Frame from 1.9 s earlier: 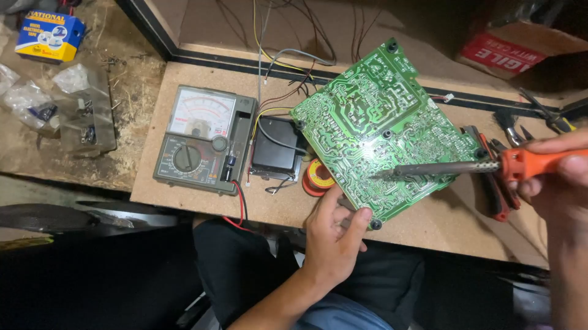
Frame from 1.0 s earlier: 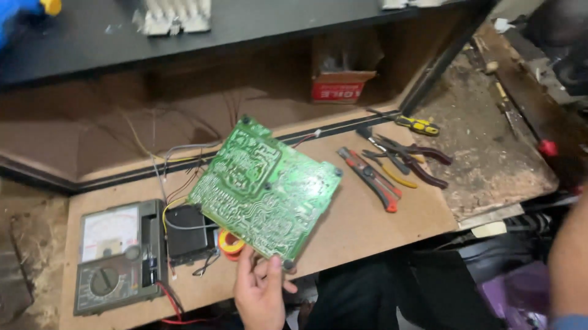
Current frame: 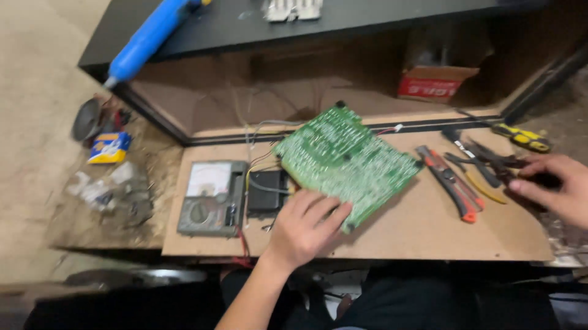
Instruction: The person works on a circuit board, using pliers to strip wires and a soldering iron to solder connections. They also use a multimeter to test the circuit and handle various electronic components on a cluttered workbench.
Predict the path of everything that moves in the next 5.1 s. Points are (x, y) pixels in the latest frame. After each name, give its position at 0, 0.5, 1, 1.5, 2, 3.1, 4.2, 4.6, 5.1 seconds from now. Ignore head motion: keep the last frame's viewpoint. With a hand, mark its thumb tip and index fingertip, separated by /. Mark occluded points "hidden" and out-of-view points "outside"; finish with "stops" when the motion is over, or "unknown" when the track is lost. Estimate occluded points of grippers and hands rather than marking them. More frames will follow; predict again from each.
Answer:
circuit board with heat sinks: (347, 165) (303, 106) (294, 110) (295, 106) (298, 109) (307, 111) (301, 105) (299, 104) (294, 103)
dark-handled long-nose pliers: (507, 167) (548, 161) (353, 207) (314, 171) (311, 168) (315, 172) (304, 172) (299, 169) (304, 170)
left hand: (345, 210)/(346, 206) (266, 89)/(269, 83) (251, 115)/(254, 113) (254, 118)/(256, 115) (257, 121)/(258, 119) (267, 127)/(265, 124) (258, 119)/(257, 116) (257, 118)/(256, 116) (249, 114)/(249, 111)
right hand: (517, 179)/(526, 168) (553, 167)/(531, 164) (357, 217)/(349, 221) (320, 171)/(316, 183) (320, 166)/(316, 183) (322, 169)/(322, 187) (312, 169)/(308, 188) (306, 166)/(303, 184) (312, 164)/(309, 184)

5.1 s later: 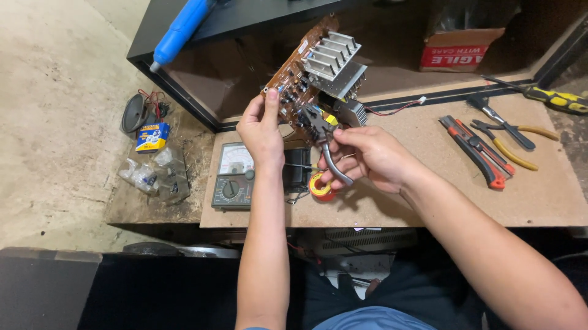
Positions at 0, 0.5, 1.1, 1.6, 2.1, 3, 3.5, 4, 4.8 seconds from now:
circuit board with heat sinks: (314, 81) (316, 80) (319, 81) (315, 81) (294, 96) (294, 110) stops
dark-handled long-nose pliers: (324, 140) (323, 135) (334, 135) (376, 161) (443, 215) (400, 178) (430, 142) (427, 152) (427, 152)
orange and black utility knife: (477, 152) (477, 152) (477, 152) (477, 152) (477, 152) (477, 152) (477, 152) (468, 140) (402, 121)
tiny electronic component: hidden hidden hidden hidden (402, 161) (378, 157) hidden hidden hidden
left hand: (272, 90)/(272, 89) (275, 92)/(274, 90) (277, 93)/(276, 92) (275, 92)/(273, 89) (254, 92)/(256, 92) (376, 161)/(376, 152) (395, 184)/(398, 183) (390, 183)/(392, 178) (373, 118)/(372, 115)
right hand: (331, 132)/(329, 151) (333, 127)/(329, 146) (338, 123)/(340, 142) (394, 169)/(386, 189) (453, 229)/(435, 242) (411, 213)/(401, 225) (447, 175)/(458, 169) (473, 152)/(483, 134) (395, 124)/(393, 106)

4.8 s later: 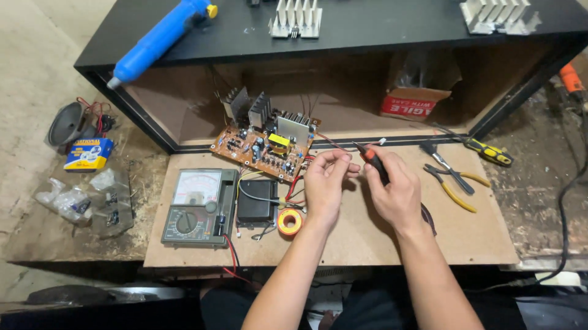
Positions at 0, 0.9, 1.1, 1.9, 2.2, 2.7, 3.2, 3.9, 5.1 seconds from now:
dark-handled long-nose pliers: (427, 218) (427, 218) hidden hidden hidden hidden hidden hidden (394, 196)
orange and black utility knife: (375, 163) (375, 165) (390, 155) (386, 164) (377, 170) (380, 172) (398, 160) (377, 174) (416, 176)
tiny electronic component: hidden (353, 157) (353, 157) (354, 161) (354, 162) (356, 164) (355, 164) (354, 163) (363, 169)
left hand: (347, 157)/(346, 154) (349, 159)/(351, 156) (350, 162)/(352, 159) (350, 163)/(352, 160) (351, 164)/(352, 161) (352, 166)/(353, 162) (356, 169)/(357, 165) (349, 164)/(353, 164) (362, 170)/(356, 165)
right hand: (368, 166)/(367, 149) (371, 171)/(368, 155) (386, 164)/(384, 149) (382, 168)/(379, 154) (372, 174)/(368, 160) (376, 174)/(372, 160) (392, 165)/(390, 151) (373, 176)/(369, 161) (393, 213)/(408, 204)

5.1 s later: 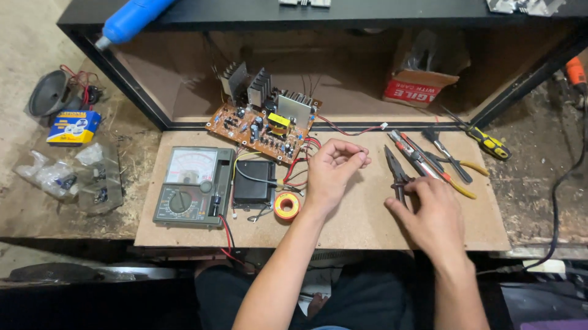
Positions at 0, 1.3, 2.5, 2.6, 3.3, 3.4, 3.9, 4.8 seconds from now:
dark-handled long-nose pliers: (401, 180) (392, 198) (388, 196) stops
right hand: (392, 199)/(407, 190) (396, 216)/(388, 218) (389, 212)/(384, 207) (387, 211)/(383, 206) (389, 209)/(381, 207) (389, 210)/(382, 207) (386, 210)/(385, 208) (387, 208)/(380, 209)

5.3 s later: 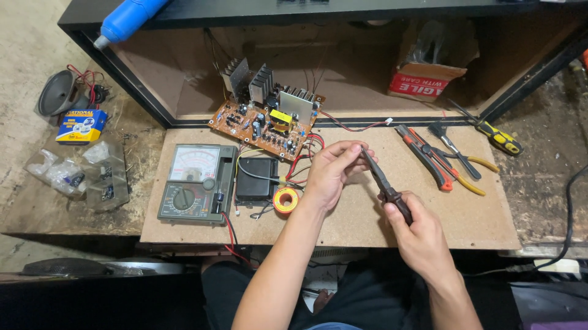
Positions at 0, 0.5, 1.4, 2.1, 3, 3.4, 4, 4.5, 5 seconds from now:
orange-handled soldering iron: outside outside outside outside outside outside (408, 209) (403, 210) (403, 210)
dark-handled long-nose pliers: (389, 192) (385, 192) (409, 183) stops
right hand: (389, 205)/(386, 208) (394, 203)/(386, 212) (406, 197)/(404, 194) outside/(565, 78) outside (579, 272)/outside (411, 235)/(417, 220) (405, 236)/(411, 221) (404, 235)/(411, 220)

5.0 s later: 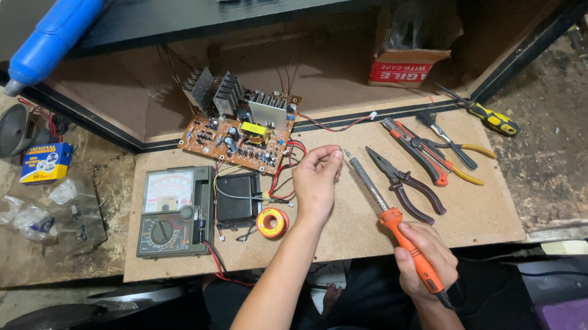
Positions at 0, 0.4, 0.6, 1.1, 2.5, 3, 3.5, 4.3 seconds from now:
right hand: (397, 247)/(403, 228) (397, 245)/(401, 228) (397, 242)/(401, 225) (402, 244)/(406, 227) outside unknown

